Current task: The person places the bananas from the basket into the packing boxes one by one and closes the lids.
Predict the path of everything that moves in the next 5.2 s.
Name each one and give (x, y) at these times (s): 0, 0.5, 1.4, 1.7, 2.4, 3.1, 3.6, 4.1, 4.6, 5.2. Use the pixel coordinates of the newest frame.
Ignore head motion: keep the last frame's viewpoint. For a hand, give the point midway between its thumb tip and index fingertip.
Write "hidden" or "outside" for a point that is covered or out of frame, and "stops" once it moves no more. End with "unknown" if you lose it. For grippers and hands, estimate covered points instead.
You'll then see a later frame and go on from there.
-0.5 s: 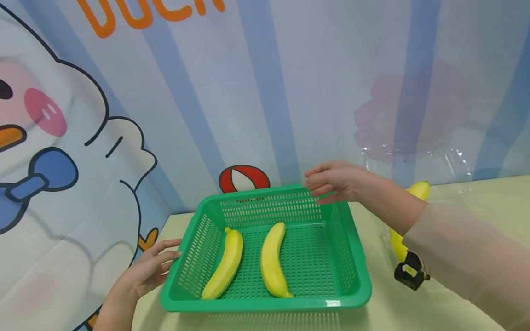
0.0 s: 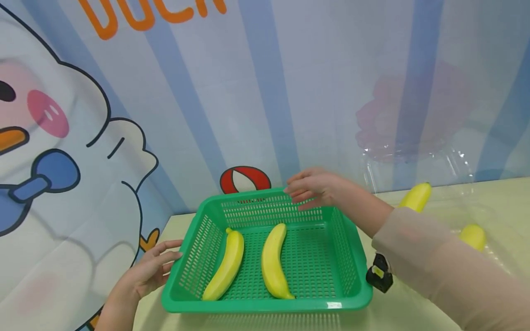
right hand: (284, 185) (273, 188) (265, 203) (267, 203) (278, 216) (274, 226) (268, 236) (268, 240) (265, 249) (257, 240)

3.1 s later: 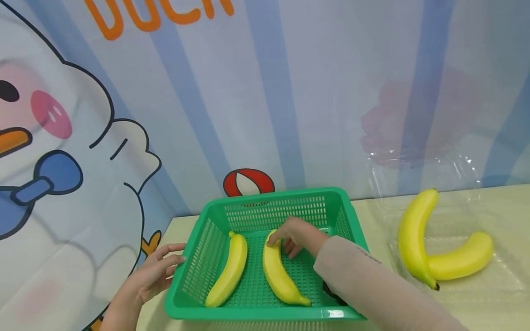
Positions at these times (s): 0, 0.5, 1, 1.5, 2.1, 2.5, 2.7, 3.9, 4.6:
yellow banana: (274, 270) (276, 272) (280, 271) (279, 269) (272, 264) (267, 249) (264, 241) (306, 196) (339, 191)
right hand: (278, 229) (272, 240) (271, 244) (269, 253) (260, 244) (257, 226) (256, 217) (294, 178) (325, 170)

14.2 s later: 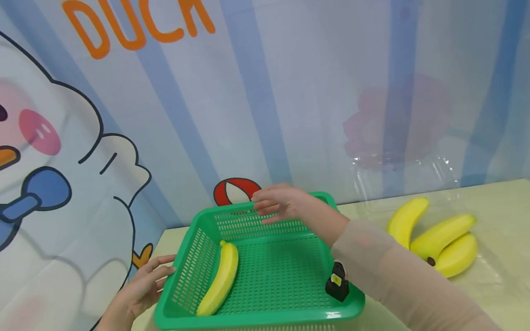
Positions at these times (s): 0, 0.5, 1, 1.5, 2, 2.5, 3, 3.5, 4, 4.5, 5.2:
right hand: (253, 195) (243, 203) (239, 214) (232, 226) (234, 229) (232, 235) (233, 239) (234, 241) (235, 239) (232, 244) (224, 246)

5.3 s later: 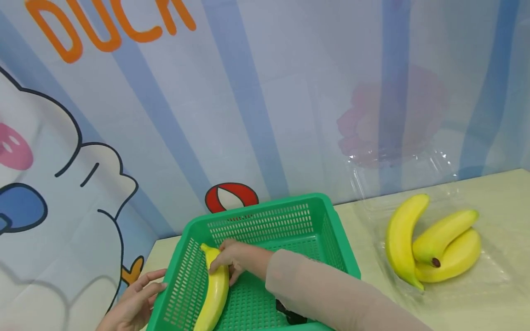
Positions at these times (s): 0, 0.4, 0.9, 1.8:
yellow banana: (217, 289) (217, 287) (216, 271) (222, 252)
right hand: (218, 255) (219, 251) (221, 234) (226, 217)

